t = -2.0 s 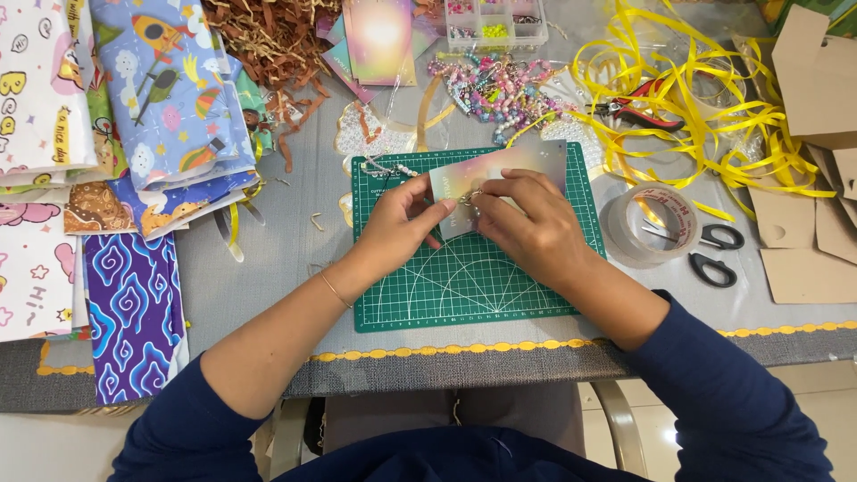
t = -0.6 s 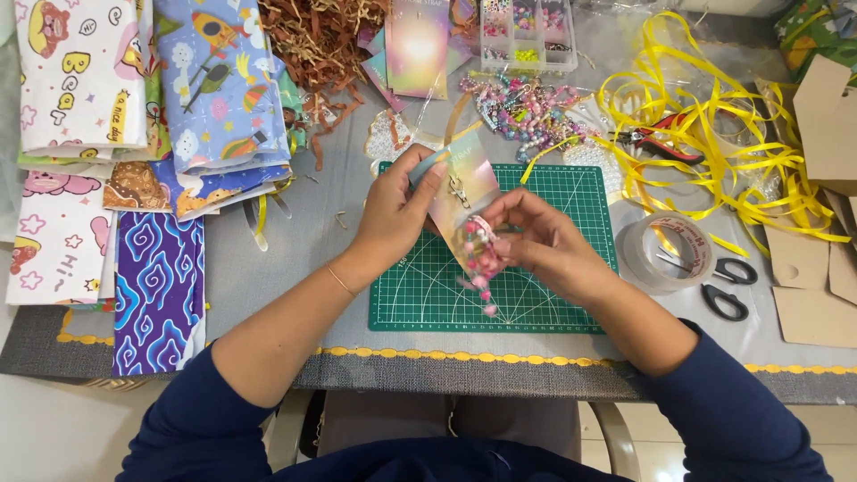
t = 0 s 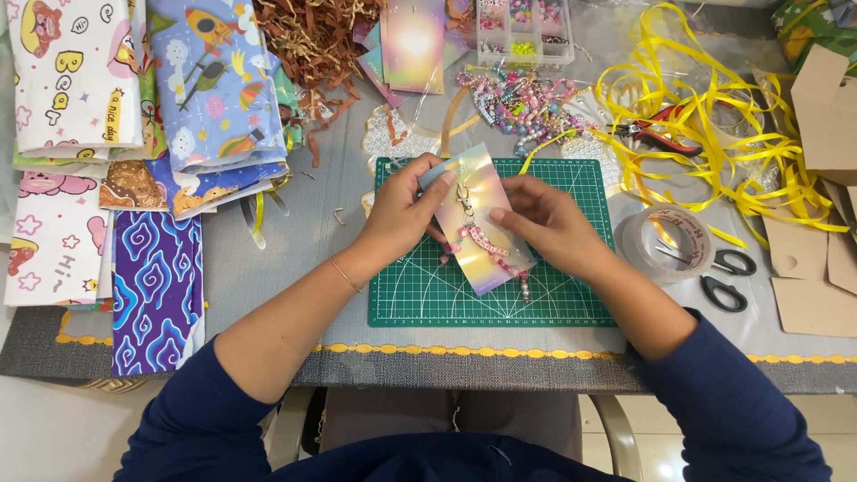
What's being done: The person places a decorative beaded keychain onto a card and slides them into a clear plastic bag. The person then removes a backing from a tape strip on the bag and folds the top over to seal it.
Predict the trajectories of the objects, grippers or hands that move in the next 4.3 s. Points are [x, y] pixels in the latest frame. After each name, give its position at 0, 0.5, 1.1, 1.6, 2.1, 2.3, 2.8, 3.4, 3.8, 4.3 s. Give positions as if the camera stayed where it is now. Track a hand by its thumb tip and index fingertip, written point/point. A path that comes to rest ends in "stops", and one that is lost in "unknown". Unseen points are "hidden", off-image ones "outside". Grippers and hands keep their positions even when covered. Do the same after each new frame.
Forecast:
pastel gradient backing card: [477, 218] [518, 184] [499, 190] [496, 188] [495, 193] [494, 193] [494, 194] [500, 198] [495, 196] [495, 189]
pink beaded keychain: [478, 238] [498, 214] [490, 228] [485, 224] [489, 217] [489, 221] stops
white beaded strap: [392, 166] [392, 166] [392, 166] [392, 166] [392, 166] [446, 196] [463, 150] [531, 115] [514, 102] [514, 102]
left hand: [448, 175]/[454, 183] [475, 216]/[469, 165] [479, 245]/[494, 220] [444, 224]/[490, 204] [448, 212]/[470, 169] [436, 199]/[442, 190] [442, 155]/[441, 150] [498, 129]/[520, 106] [472, 213]/[485, 203] [486, 226]/[483, 211]
right hand: [492, 217]/[486, 196] [541, 176]/[546, 168] [521, 193]/[535, 187] [485, 241]/[501, 219] [497, 241]/[497, 218] [495, 238]/[488, 211] [502, 240]/[496, 219] [500, 248]/[505, 214] [516, 245]/[511, 231] [505, 243]/[503, 236]

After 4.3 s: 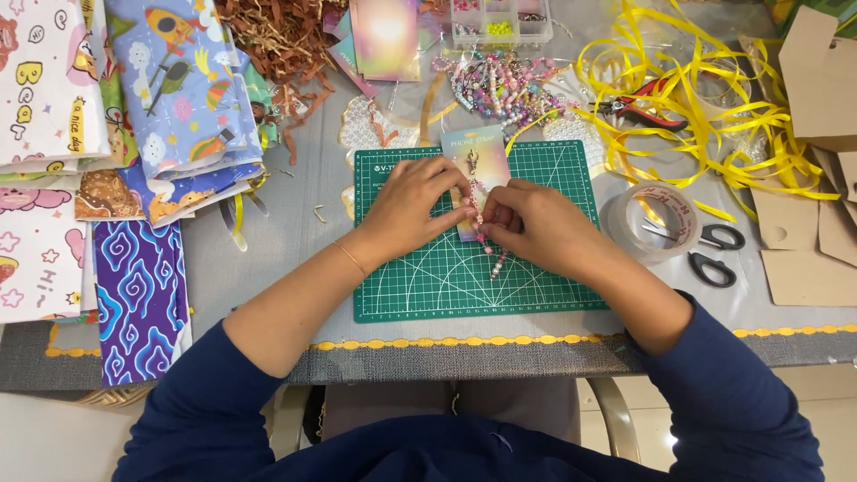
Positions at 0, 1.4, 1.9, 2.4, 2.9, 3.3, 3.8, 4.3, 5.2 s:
left hand: [470, 214]/[466, 198] [478, 251]/[483, 240] [480, 237]/[479, 228] [474, 212]/[480, 205] [478, 216]/[480, 208] [477, 216]/[481, 208] [483, 217]/[483, 205] [482, 212]/[485, 204] [477, 203]/[484, 204]
right hand: [490, 230]/[488, 223] [512, 272]/[498, 268] [521, 238]/[512, 234] [498, 224]/[490, 218] [501, 210]/[491, 209] [497, 203]/[486, 213] [494, 216]/[487, 213] [492, 220]/[494, 208] [493, 212]/[490, 202]

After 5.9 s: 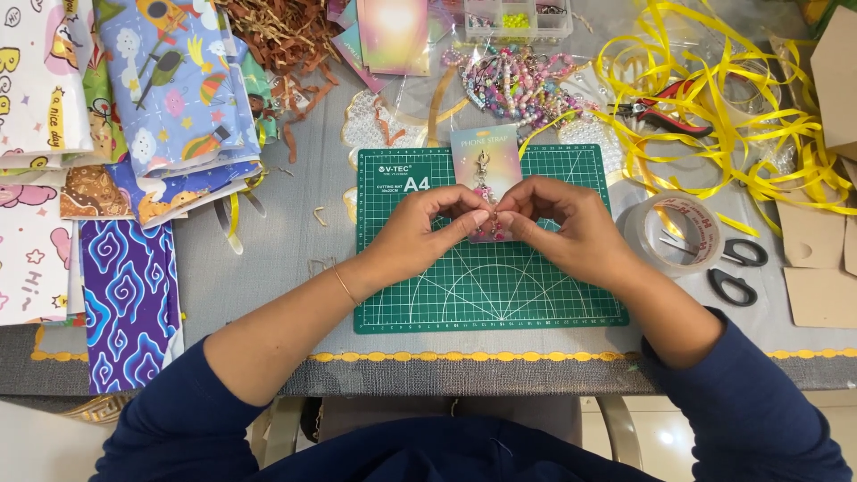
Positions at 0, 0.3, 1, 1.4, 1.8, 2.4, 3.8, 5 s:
left hand: [483, 216]/[493, 217] [485, 219]/[492, 211] [491, 230]/[468, 158] [485, 224]/[489, 204] [473, 202]/[476, 196] [483, 209]/[491, 192] [477, 228]/[484, 221] [471, 221]/[477, 215]
right hand: [501, 220]/[497, 212] [502, 217]/[497, 212] [492, 233]/[475, 212] [514, 204]/[508, 185] [530, 173]/[548, 159] [494, 247]/[486, 239] [791, 195]/[766, 174] outside

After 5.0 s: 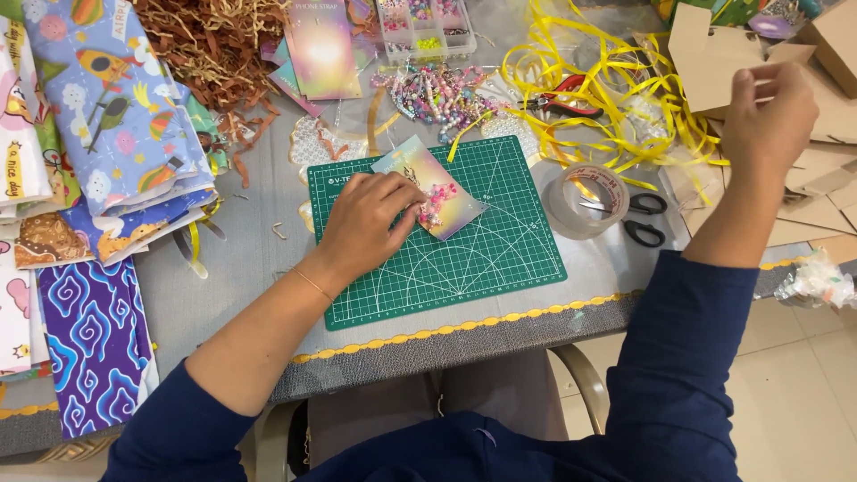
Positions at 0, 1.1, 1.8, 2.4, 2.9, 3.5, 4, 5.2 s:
clear plastic bag: [710, 174] outside [411, 193] [351, 262] [356, 268] [380, 259] [370, 248] [360, 251]
left hand: [418, 207]/[422, 201] [374, 185]/[380, 178] [444, 233]/[420, 145] [382, 235]/[379, 203] [398, 214]/[397, 210] [397, 199]/[396, 208] [384, 205]/[382, 208] [358, 182]/[367, 194]
right hand: [739, 74]/[747, 82] outside [437, 193]/[433, 147] [449, 165]/[443, 160] [437, 210]/[426, 187] [437, 202]/[428, 175] [446, 188]/[440, 173] [444, 176]/[432, 155]

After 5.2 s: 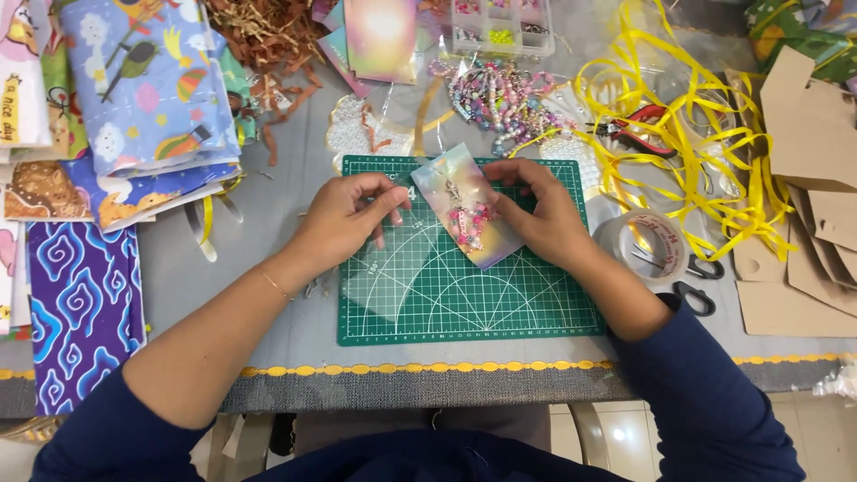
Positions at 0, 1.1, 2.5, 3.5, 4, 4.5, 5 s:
pastel gradient backing card: [467, 206] [458, 200] [489, 223] [481, 208] [484, 203] [479, 209] [479, 223]
pink beaded keychain: [469, 222] [458, 216] [473, 229] [468, 208] [472, 202] [466, 210] [468, 223]
clear plastic bag: [388, 265] [444, 303] [389, 310] [389, 294] [388, 295] [384, 293] [387, 287]
left hand: [401, 189]/[407, 204] [460, 290]/[461, 254] [434, 282]/[446, 270] [419, 258]/[431, 186] [420, 256]/[421, 187] [420, 251]/[413, 185] [420, 248]/[405, 175]
right hand: [494, 196]/[486, 169] [474, 280]/[477, 266] [529, 215]/[528, 204] [534, 208]/[528, 191] [539, 202]/[535, 186] [535, 209]/[529, 191] [534, 215]/[525, 200]

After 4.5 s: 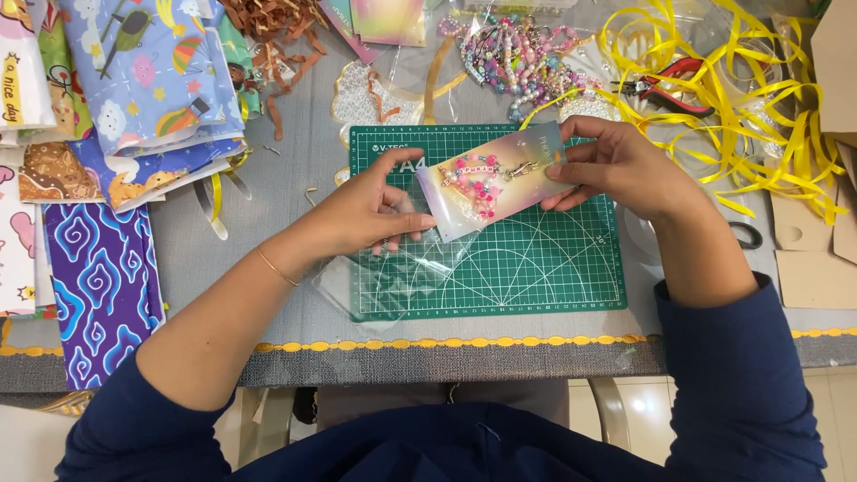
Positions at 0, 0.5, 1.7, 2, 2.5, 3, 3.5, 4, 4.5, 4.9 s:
pastel gradient backing card: [491, 181] [492, 196] [469, 204] [459, 219] [456, 226] [453, 221] [456, 217] [454, 182] stops
pink beaded keychain: [478, 182] [480, 196] [457, 209] [448, 225] [444, 231] [441, 227] [442, 224] [438, 185] stops
clear plastic bag: [394, 270] [397, 264] [388, 273] [380, 284] [380, 289] [381, 287] [385, 284] [369, 210] stops
left hand: [429, 227]/[422, 157] [430, 223]/[413, 147] [436, 208]/[439, 174] [430, 203]/[429, 193] [429, 202]/[430, 202] [427, 194]/[429, 191] [429, 191]/[428, 178] [447, 247]/[402, 144] [444, 233]/[392, 146] [447, 222]/[401, 121]
right hand: [552, 179]/[546, 160] [551, 185]/[542, 169] [515, 184]/[503, 167] [509, 189]/[496, 173] [504, 195]/[493, 177] [505, 192]/[495, 175] [505, 192]/[494, 174] [517, 175]/[522, 156] stops

